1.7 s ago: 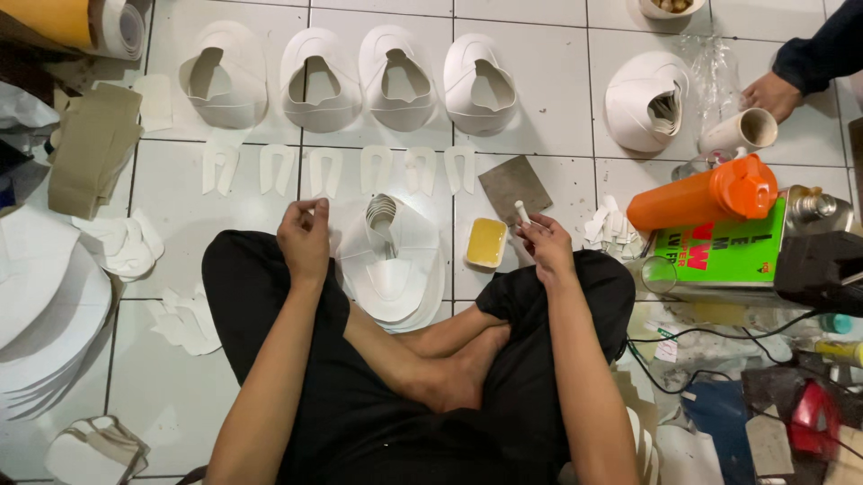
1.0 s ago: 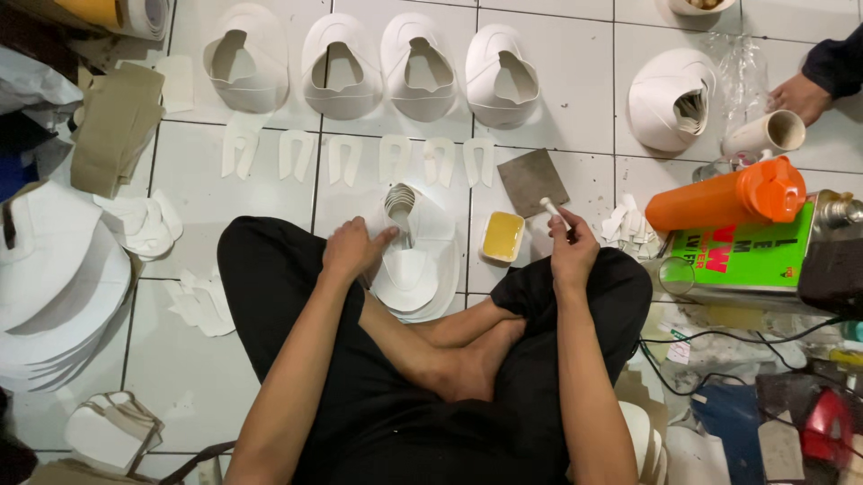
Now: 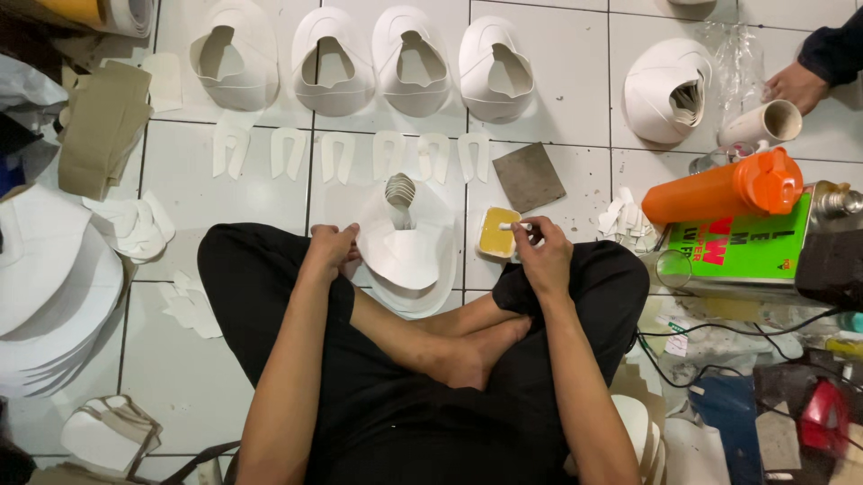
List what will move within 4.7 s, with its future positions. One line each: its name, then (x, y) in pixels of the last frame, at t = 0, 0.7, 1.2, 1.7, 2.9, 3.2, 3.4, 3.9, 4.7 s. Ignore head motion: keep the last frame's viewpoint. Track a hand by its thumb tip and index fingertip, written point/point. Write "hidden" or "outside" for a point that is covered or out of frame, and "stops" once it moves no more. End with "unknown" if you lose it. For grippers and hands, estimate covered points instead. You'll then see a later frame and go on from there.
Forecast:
white glue applicator stick: (515, 226) (512, 232) (512, 233) (517, 231) (528, 222) (564, 229) (594, 262) (579, 300) (559, 298)
white shoe upper: (403, 245) (411, 236) (393, 267) (361, 332) (350, 291) (399, 295) (439, 309) (456, 341) (457, 346)
left hand: (359, 232)/(340, 241) (388, 222)/(403, 214) (358, 267)/(364, 262) (319, 329)/(357, 279) (312, 262)/(369, 239) (373, 253)/(424, 242) (435, 286)/(455, 270) (454, 334)/(468, 307) (457, 343)/(473, 312)
right hand: (517, 234)/(524, 232) (515, 237)/(520, 240) (515, 236)/(520, 240) (522, 233)/(525, 237) (544, 220)/(533, 236) (578, 236)/(569, 234) (611, 274)/(598, 261) (587, 316)/(596, 298) (559, 308)/(574, 296)

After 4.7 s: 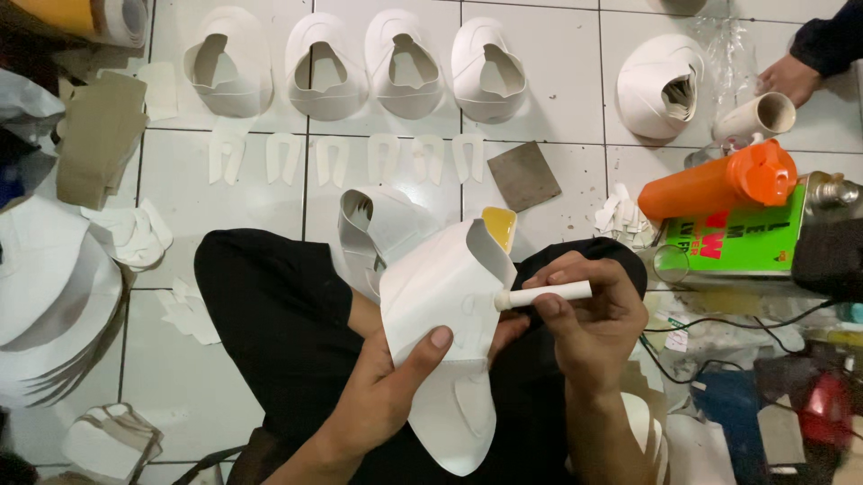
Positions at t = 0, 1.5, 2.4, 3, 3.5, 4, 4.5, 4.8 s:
white glue applicator stick: (545, 294) (523, 335) (558, 373) (501, 357) (548, 306) (520, 304) (503, 333) (508, 329)
white shoe upper: (442, 344) (438, 344) (434, 343) (443, 294) (419, 302) (423, 310) stops
left hand: (444, 341)/(462, 311) (440, 314)/(446, 296) (432, 290)/(442, 266) (335, 369)/(412, 286) (396, 332)/(414, 290) (399, 336)/(430, 293) (385, 324)/(424, 283) (388, 319)/(440, 286)
right hand: (544, 303)/(560, 291) (508, 349)/(526, 329) (570, 392)/(564, 361) (503, 374)/(502, 352) (547, 313)/(565, 303) (508, 306)/(528, 304) (489, 342)/(508, 334) (496, 342)/(512, 334)

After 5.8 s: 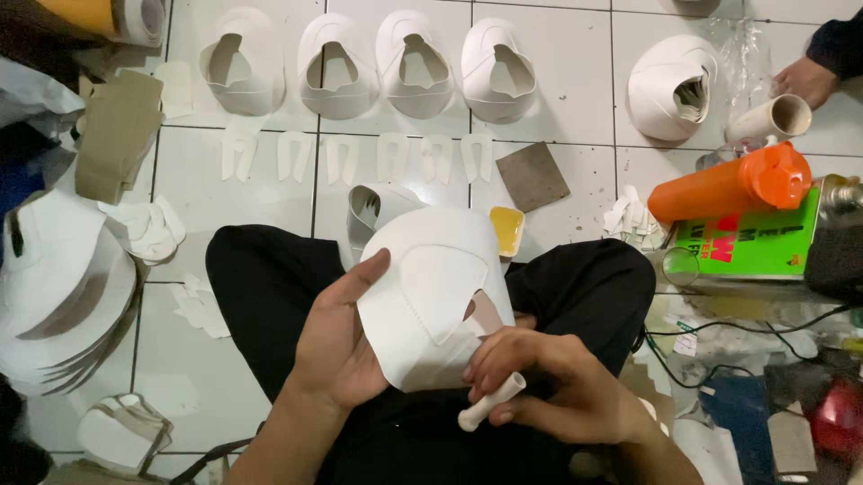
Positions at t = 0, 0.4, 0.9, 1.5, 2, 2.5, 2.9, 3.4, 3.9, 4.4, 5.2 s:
white glue applicator stick: (492, 401) (512, 365) (516, 322) (512, 342) (510, 327) (518, 357) (524, 362) (522, 354) (505, 416) (561, 213) (558, 109)
white shoe upper: (434, 299) (435, 300) (445, 305) (440, 300) (439, 304) (430, 305) (426, 302) (428, 298) (431, 286) (534, 231) (569, 70)
left hand: (386, 264)/(446, 257) (435, 325)/(443, 319) (445, 337)/(462, 319) (444, 351)/(445, 295) (457, 361)/(470, 305) (450, 355)/(415, 276) (446, 351)/(410, 276) (446, 345)/(418, 280) (407, 285)/(424, 259) (399, 289)/(404, 291) (342, 301)/(342, 287)
right hand: (491, 425)/(489, 402) (507, 389)/(513, 363) (511, 337)/(521, 324) (501, 356)/(516, 343) (505, 338)/(513, 326) (512, 356)/(515, 356) (512, 370)/(521, 365) (513, 367)/(522, 356) (505, 436)/(499, 421) (563, 227)/(558, 213) (555, 126)/(561, 122)

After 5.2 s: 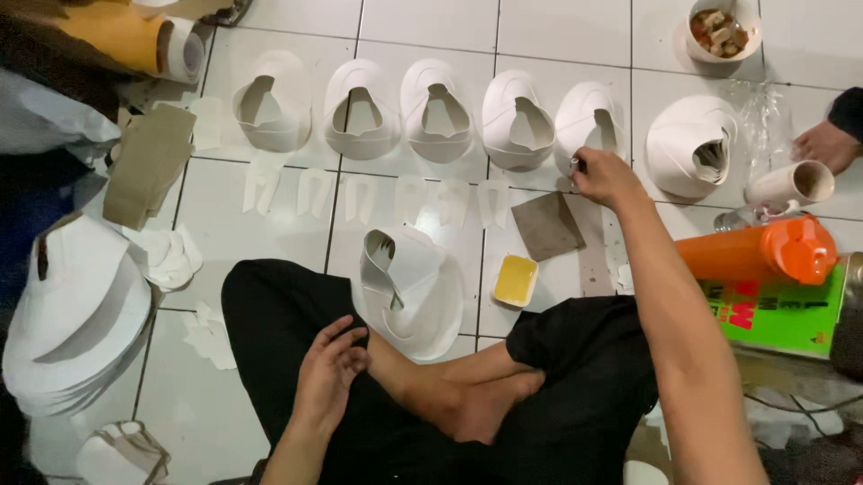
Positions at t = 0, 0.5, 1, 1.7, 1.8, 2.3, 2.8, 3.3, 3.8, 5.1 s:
white glue applicator stick: (577, 163) (523, 269) (519, 281) (522, 295) (525, 293) (520, 293) (581, 377) (547, 367) (528, 387) (520, 428)
white shoe upper: (591, 128) (593, 156) stops
white shoe upper: (402, 276) (405, 275) (399, 272) (364, 278) (340, 282) (343, 376) (437, 407) (443, 418) stops
left hand: (352, 343)/(352, 327) (410, 297)/(362, 271) (407, 298)/(358, 280) (337, 283)/(351, 253) (309, 295)/(340, 269) (296, 339)/(358, 314) (431, 385)/(416, 323) (444, 409)/(462, 367) (438, 392)/(427, 332) (434, 366)/(425, 319)
right hand: (574, 179)/(580, 175) (513, 281)/(521, 271) (511, 292)/(514, 283) (514, 305)/(523, 305) (517, 300)/(528, 301) (521, 296)/(526, 301) (594, 398)/(600, 353) (548, 378)/(557, 361) (524, 399)/(534, 377) (510, 444)/(521, 420)

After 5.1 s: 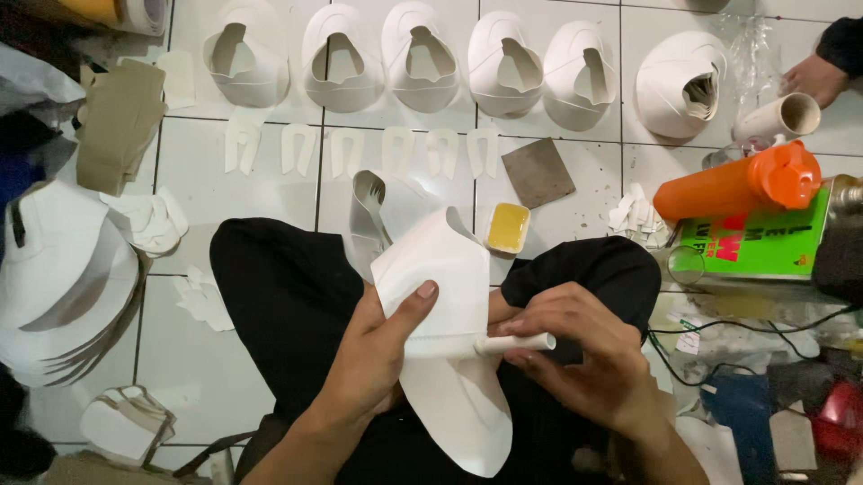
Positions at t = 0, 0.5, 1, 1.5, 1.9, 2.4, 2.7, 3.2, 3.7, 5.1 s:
white glue applicator stick: (515, 344) (512, 344) (524, 394) (513, 325) (579, 323) (533, 300) (527, 304) (512, 328) (504, 346) (516, 311)
white shoe upper: (440, 334) (442, 335) (450, 340) (452, 281) (422, 295) (425, 304) (425, 305) (422, 302) (426, 304) (443, 286)
left hand: (427, 295)/(417, 257) (428, 288)/(438, 263) (438, 269)/(473, 276) (448, 422)/(466, 304) (368, 316)/(415, 280) (386, 339)/(418, 294) (387, 340)/(421, 291) (382, 332)/(428, 286) (383, 317)/(438, 284) (439, 327)/(450, 329)
right hand: (506, 359)/(516, 336) (504, 362)/(514, 340) (531, 398)/(516, 380) (525, 333)/(511, 313) (586, 331)/(590, 322) (538, 301)/(546, 300) (530, 306)/(539, 301) (507, 337)/(517, 325) (498, 354)/(509, 344) (522, 315)/(531, 307)

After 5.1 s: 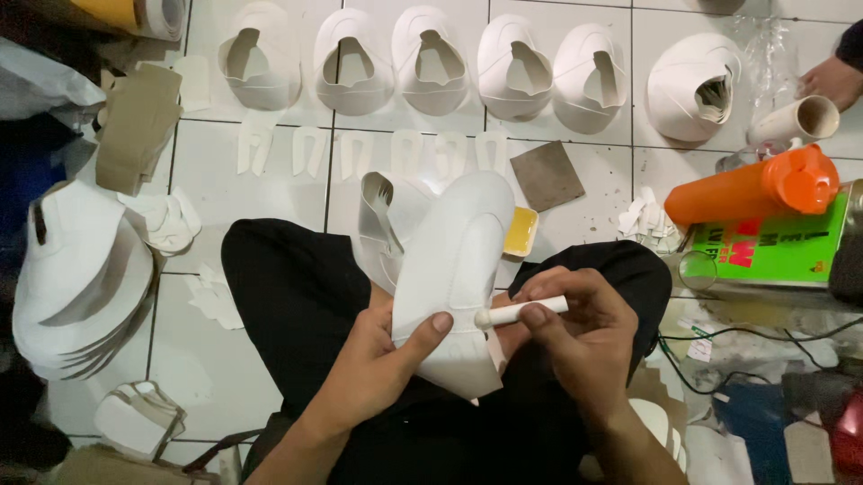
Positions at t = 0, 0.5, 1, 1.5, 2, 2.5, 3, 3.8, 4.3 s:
white glue applicator stick: (522, 311) (518, 313) (509, 313) (505, 317) (508, 328) (528, 318) (526, 347) (510, 342) (570, 371)
white shoe upper: (449, 286) (449, 286) (446, 288) (454, 297) (452, 297) (450, 297) (435, 289) (419, 272) (413, 256)
left hand: (445, 326)/(456, 328) (443, 323)/(450, 321) (446, 324)/(448, 341) (449, 325)/(463, 327) (459, 366)/(467, 324) (459, 350)/(461, 313) (444, 329)/(446, 290) (433, 317)/(435, 277) (407, 297)/(410, 259)
right hand: (527, 315)/(538, 307) (523, 324)/(533, 311) (543, 332)/(522, 328) (530, 332)/(519, 327) (534, 342)/(521, 330) (539, 332)/(514, 323) (545, 373)/(512, 343) (528, 359)/(519, 336) (582, 388)/(559, 373)

